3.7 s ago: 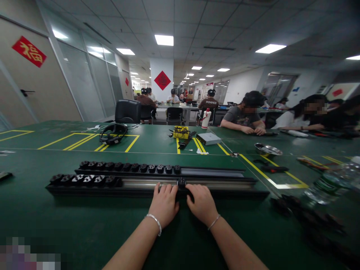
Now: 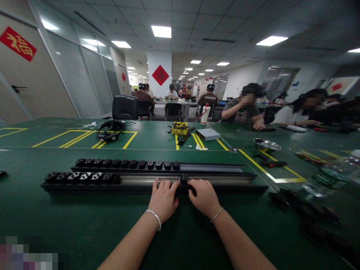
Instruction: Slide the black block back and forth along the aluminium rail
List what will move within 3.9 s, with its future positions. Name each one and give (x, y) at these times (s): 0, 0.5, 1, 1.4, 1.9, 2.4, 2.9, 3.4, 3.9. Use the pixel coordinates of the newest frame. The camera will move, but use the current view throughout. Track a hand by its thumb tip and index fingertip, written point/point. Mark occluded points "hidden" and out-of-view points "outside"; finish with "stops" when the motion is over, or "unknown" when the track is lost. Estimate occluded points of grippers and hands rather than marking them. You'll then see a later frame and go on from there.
right hand: (191, 190)/(189, 187) (191, 189)/(190, 187) (191, 189)/(190, 187) (192, 189)/(190, 187) (191, 189)/(190, 188) (195, 192)/(191, 185) stops

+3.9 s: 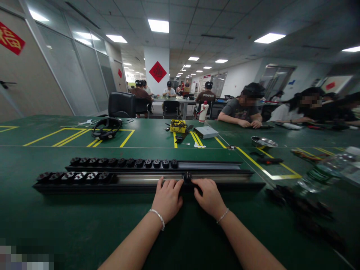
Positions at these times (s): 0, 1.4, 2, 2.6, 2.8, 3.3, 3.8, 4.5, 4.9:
left hand: (180, 197)/(184, 182) (182, 189)/(184, 187) (182, 188)/(184, 186) (181, 188)/(184, 185) (181, 188)/(185, 183) (181, 188)/(186, 181) (182, 189)/(186, 180) stops

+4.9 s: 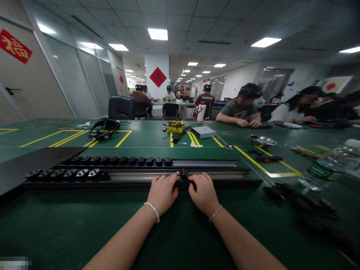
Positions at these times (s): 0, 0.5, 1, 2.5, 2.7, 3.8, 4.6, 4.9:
left hand: (176, 188)/(180, 176) (176, 189)/(180, 176) (179, 193)/(181, 181) (179, 194)/(183, 180) stops

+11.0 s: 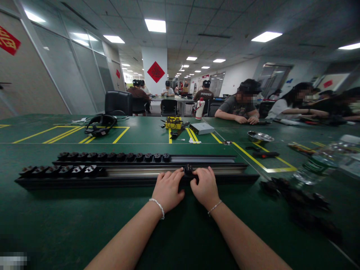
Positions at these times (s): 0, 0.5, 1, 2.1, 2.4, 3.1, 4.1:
left hand: (182, 191)/(185, 175) (188, 186)/(187, 178) (187, 188)/(187, 178) (187, 188)/(187, 176) (187, 189)/(187, 176) stops

